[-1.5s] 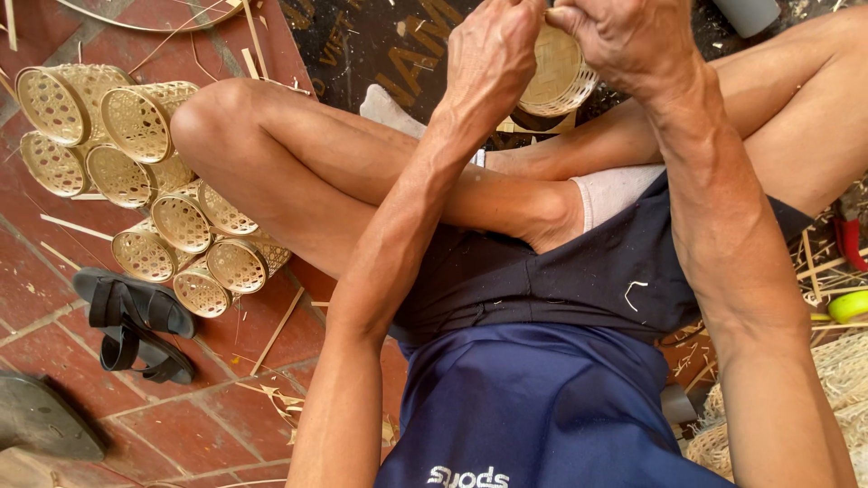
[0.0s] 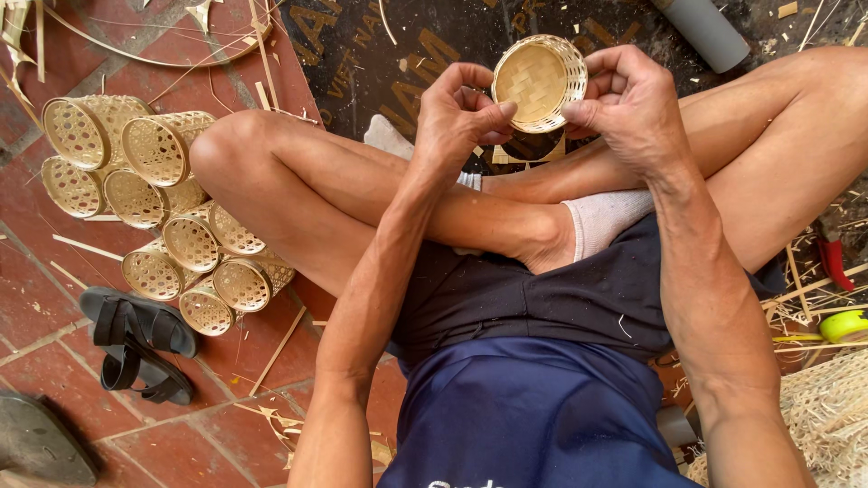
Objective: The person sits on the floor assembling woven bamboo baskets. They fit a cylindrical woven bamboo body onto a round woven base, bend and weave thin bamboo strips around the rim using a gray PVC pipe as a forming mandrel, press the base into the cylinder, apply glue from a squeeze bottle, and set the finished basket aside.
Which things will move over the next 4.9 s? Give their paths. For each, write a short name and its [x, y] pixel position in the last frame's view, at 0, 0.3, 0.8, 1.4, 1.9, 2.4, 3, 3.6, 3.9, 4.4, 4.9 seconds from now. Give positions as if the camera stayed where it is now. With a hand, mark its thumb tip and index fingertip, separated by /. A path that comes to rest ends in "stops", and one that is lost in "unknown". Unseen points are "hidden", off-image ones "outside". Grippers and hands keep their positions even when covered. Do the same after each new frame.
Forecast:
small woven bamboo basket: [540, 84] [541, 79] [542, 80] [545, 85] [538, 86] [515, 104] [549, 84] stops
gray PVC pipe: [701, 28] [701, 28] [701, 28] [701, 28] [701, 28] [701, 28] [701, 28] [701, 28] [701, 28] outside [739, 115]
thin bamboo strip: hidden hidden hidden hidden hidden hidden hidden hidden hidden outside [774, 246]
left hand: [511, 99]/[497, 79] [522, 91]/[495, 42] [500, 35]/[505, 40] [517, 48]/[509, 42] [504, 115]/[487, 62] [479, 130]/[475, 72] [414, 96]/[404, 82] [341, 51]/[341, 53] outside [629, 13]/outside [594, 171]/[629, 135]
right hand: [566, 100]/[580, 66] [570, 78]/[585, 44] [562, 37]/[578, 42] [549, 45]/[564, 5] [574, 102]/[576, 79] [543, 110]/[540, 89] [852, 22]/[857, 11] [802, 63]/[796, 64] outside outside [717, 219]/[743, 203]

